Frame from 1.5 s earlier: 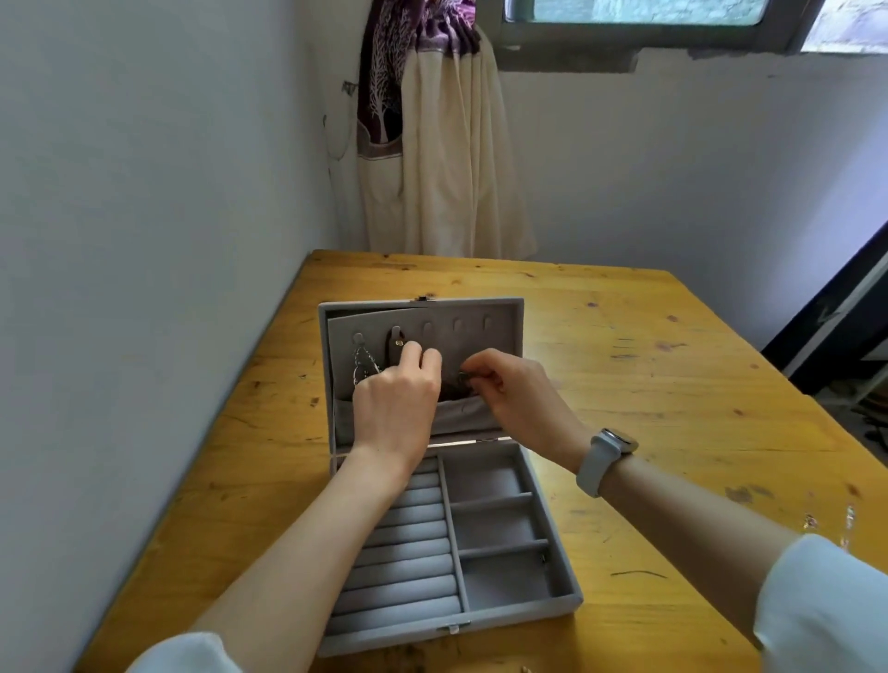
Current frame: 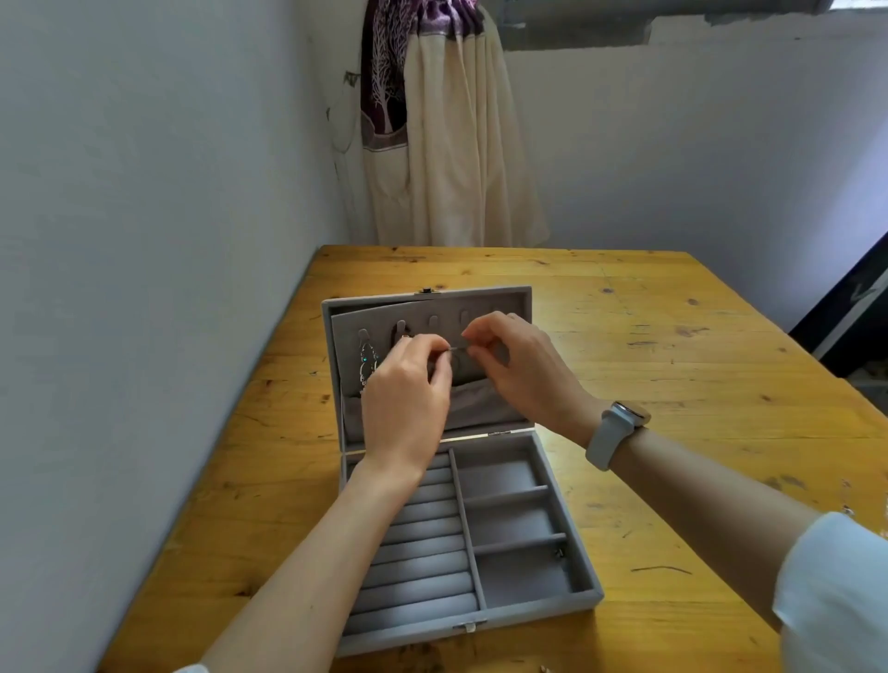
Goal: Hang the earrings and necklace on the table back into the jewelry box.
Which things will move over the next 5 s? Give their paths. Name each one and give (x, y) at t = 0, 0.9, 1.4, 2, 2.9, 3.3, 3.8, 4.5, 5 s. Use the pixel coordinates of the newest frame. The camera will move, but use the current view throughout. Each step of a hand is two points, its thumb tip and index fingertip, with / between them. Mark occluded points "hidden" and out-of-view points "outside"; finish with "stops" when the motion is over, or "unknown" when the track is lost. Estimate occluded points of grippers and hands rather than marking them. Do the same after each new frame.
dark cord necklace: (455, 354) (434, 343) (446, 351) (434, 347) stops
thin chain necklace with pendant: hidden hidden (842, 549) (842, 549) (842, 549) (842, 549) (792, 567) outside (664, 352)
left hand: (442, 350)/(444, 344) (409, 330)/(404, 336) (426, 371)/(422, 355) (427, 412)/(430, 393) (448, 424)/(453, 392) (729, 510)/(715, 459) (743, 522)/(715, 476) (742, 515)/(752, 493) (664, 409)/(659, 373)
right hand: (471, 344)/(464, 332) (449, 318)/(450, 334) (478, 363)/(468, 360) (492, 408)/(485, 399) (545, 418)/(517, 387) (816, 491)/(784, 469) (834, 473)/(827, 477) (865, 404)/(863, 412) (620, 258)/(599, 274)

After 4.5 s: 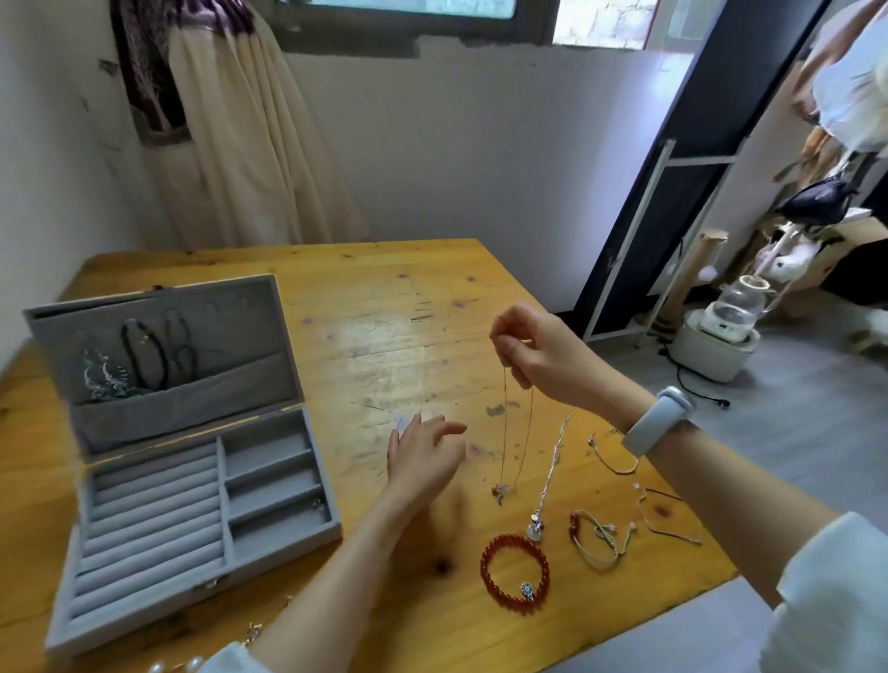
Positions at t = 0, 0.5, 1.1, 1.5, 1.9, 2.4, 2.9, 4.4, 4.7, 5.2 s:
thin chain necklace with pendant: (515, 437) (301, 310) (209, 286) (214, 297) (209, 336) (206, 335) (220, 335) stops
left hand: (460, 435)/(472, 417) (344, 358)/(348, 331) (202, 353)/(197, 333) (223, 424)/(213, 408) (222, 421)/(212, 408) (225, 423)/(220, 404) (227, 430)/(223, 398) (198, 430)/(200, 387) (330, 445)/(335, 408) (486, 472)/(478, 436)
right hand: (494, 333)/(488, 339) (276, 240)/(261, 255) (195, 214)/(197, 231) (191, 201)/(189, 210) (206, 280)/(190, 287) (207, 295)/(207, 293) (239, 306)/(227, 300) (286, 400)/(262, 366) (405, 427)/(382, 415) (625, 454)/(630, 442)

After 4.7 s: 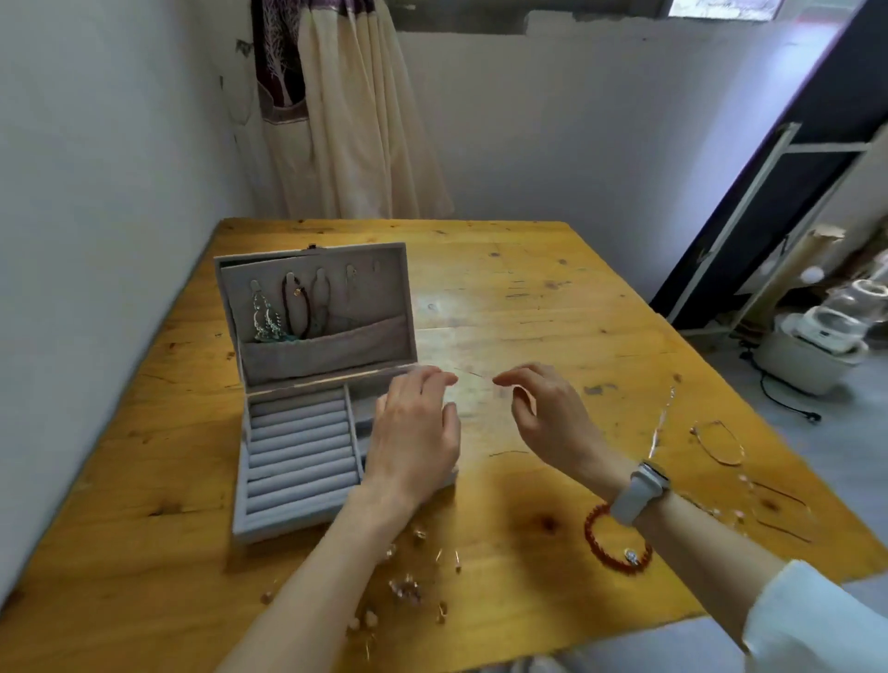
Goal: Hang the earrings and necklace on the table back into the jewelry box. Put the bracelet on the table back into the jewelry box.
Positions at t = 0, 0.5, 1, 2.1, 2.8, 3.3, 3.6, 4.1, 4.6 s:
thin silver bangle bracelet: (717, 444) (717, 444) (717, 447) (431, 422) (399, 425) (405, 425) (406, 425) (404, 433) (400, 435)
left hand: (457, 400)/(460, 368) (588, 445)/(578, 412) (595, 459)/(585, 426) (392, 416)/(394, 413) (369, 413)/(362, 415) (399, 447)/(381, 450) (391, 448)/(382, 448) (387, 443)/(380, 434) (588, 464)/(585, 432)
right hand: (519, 393)/(496, 380) (733, 447)/(737, 436) (725, 422)/(718, 422) (463, 408)/(452, 407) (424, 408)/(414, 406) (435, 437)/(416, 425) (439, 433)/(416, 420) (438, 431)/(413, 415) (652, 461)/(629, 447)

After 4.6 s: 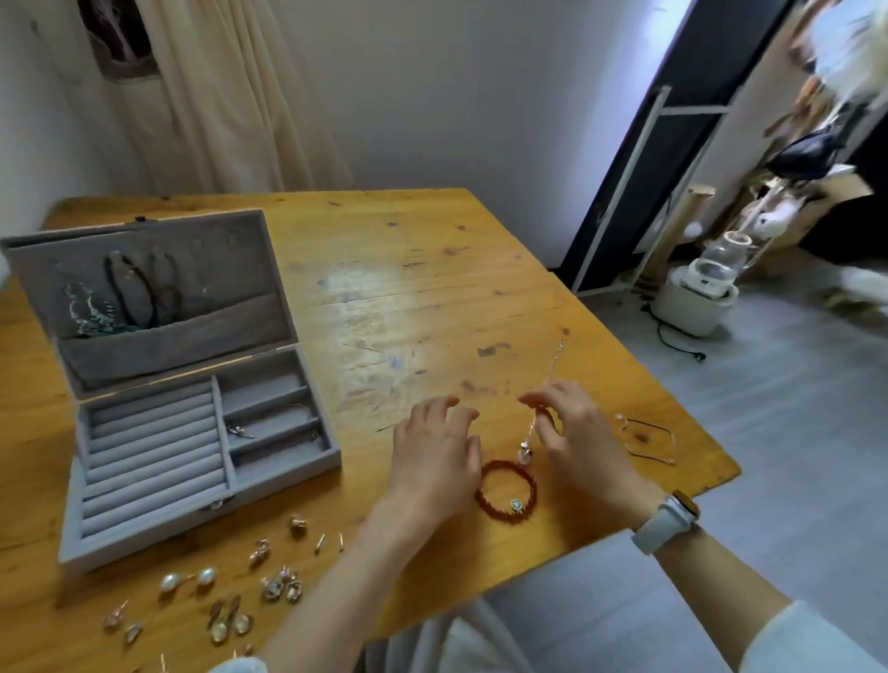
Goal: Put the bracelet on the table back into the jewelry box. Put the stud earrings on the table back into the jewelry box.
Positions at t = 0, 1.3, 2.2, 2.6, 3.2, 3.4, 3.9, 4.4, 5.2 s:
thin silver chain bracelet: (647, 438) (388, 388) (285, 458) stops
cord bracelet with red beads: (583, 460) (583, 460) (583, 460) (583, 460) (566, 458) (541, 406) (281, 368) (264, 383) (255, 387)
left hand: (473, 424)/(472, 393) (355, 387)/(387, 401) (275, 426)/(269, 416) (479, 429)/(478, 401) (478, 426)/(463, 386) (475, 433)/(464, 394) (219, 409)/(220, 384) (207, 423)/(194, 388) (178, 574)/(185, 543)
right hand: (535, 412)/(515, 401) (394, 361)/(377, 361) (352, 393)/(342, 396) (570, 418)/(557, 413) (551, 430)/(553, 434) (535, 382)/(533, 384) (291, 352)/(273, 353) (285, 363)/(283, 365) (185, 575)/(189, 548)

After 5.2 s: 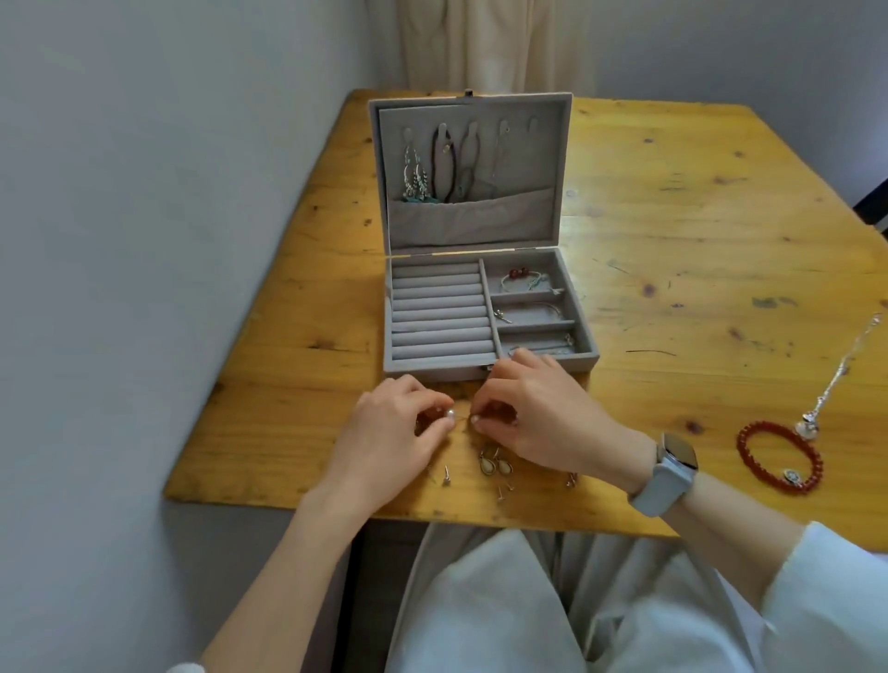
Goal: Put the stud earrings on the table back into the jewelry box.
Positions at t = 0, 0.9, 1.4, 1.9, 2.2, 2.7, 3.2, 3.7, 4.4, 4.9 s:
round pearl stud earring: (450, 413) (411, 268) stops
round pearl stud earring: (475, 419) (485, 286) (458, 257) (418, 272) stops
ornate pearl stud earring: (519, 418) (519, 418) (519, 418) (519, 418) (519, 418) (519, 418) (514, 407) (447, 273) (458, 274) (458, 271)
ornate pearl stud earring: (549, 408) (549, 408) (549, 408) (549, 408) (549, 408) (548, 404) (551, 396) (517, 297) (495, 261) (472, 270)
left hand: (458, 411)/(459, 390) (384, 287)/(394, 283) (398, 281)/(402, 250) (394, 300)/(396, 283) (393, 298)/(398, 275) (510, 386)/(507, 379) (530, 403)/(538, 389) (438, 262)/(453, 245) (442, 281)/(455, 230) (443, 281)/(453, 229)
right hand: (464, 414)/(461, 395) (482, 282)/(481, 276) (459, 255)/(455, 247) (421, 266)/(419, 261) (440, 264)/(423, 250) (547, 401)/(538, 389) (545, 396)/(536, 379) (514, 301)/(509, 284) (494, 262)/(495, 248) (467, 269)/(470, 252)

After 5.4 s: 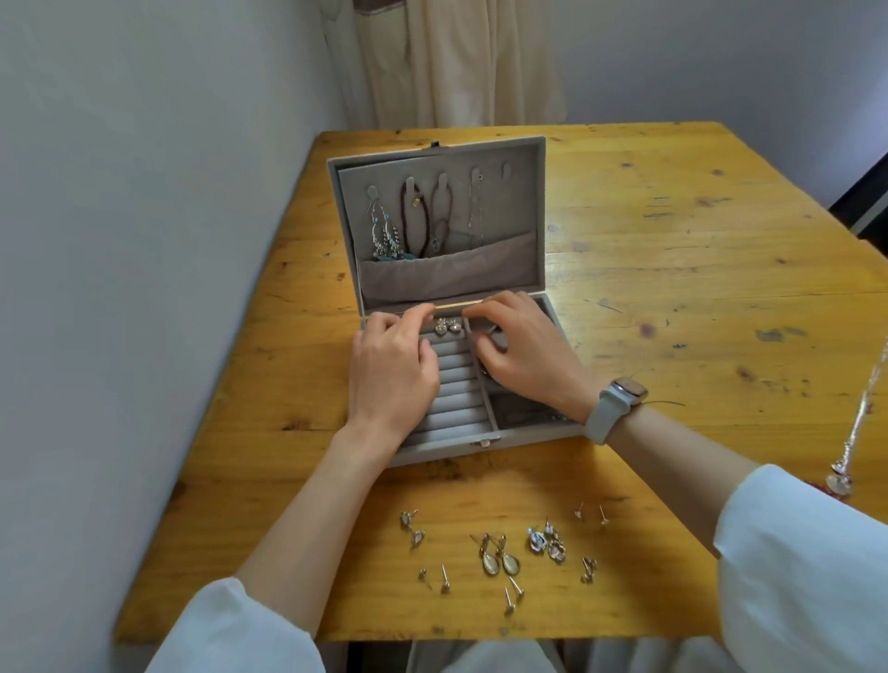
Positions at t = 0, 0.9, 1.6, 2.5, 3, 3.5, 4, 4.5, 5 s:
small gem stud earring: (407, 519) (399, 517) (416, 346) stops
small gem stud earring: (418, 537) (430, 525) (482, 349) (438, 328) (429, 341) stops
tiny silver stud earring: (423, 576) (423, 576) (423, 576) (423, 576) (423, 576) (423, 576) (423, 576) (426, 570) (373, 373)
tiny silver stud earring: (445, 581) (445, 581) (445, 581) (445, 581) (445, 581) (445, 581) (445, 581) (440, 579) (446, 376)
left hand: (422, 340)/(429, 301) (413, 525)/(417, 499) (414, 324)/(423, 324) (412, 359)/(414, 347) (405, 364)/(404, 347) (403, 360)/(401, 347) (413, 488)/(421, 476) (431, 572)/(434, 550) (372, 378)/(377, 363)
right hand: (475, 329)/(463, 308) (425, 514)/(423, 516) (482, 345)/(472, 334) (440, 320)/(438, 313) (433, 340)/(431, 328) (446, 345)/(435, 335) (497, 493)/(477, 486) (437, 576)/(440, 575) (455, 379)/(439, 379)

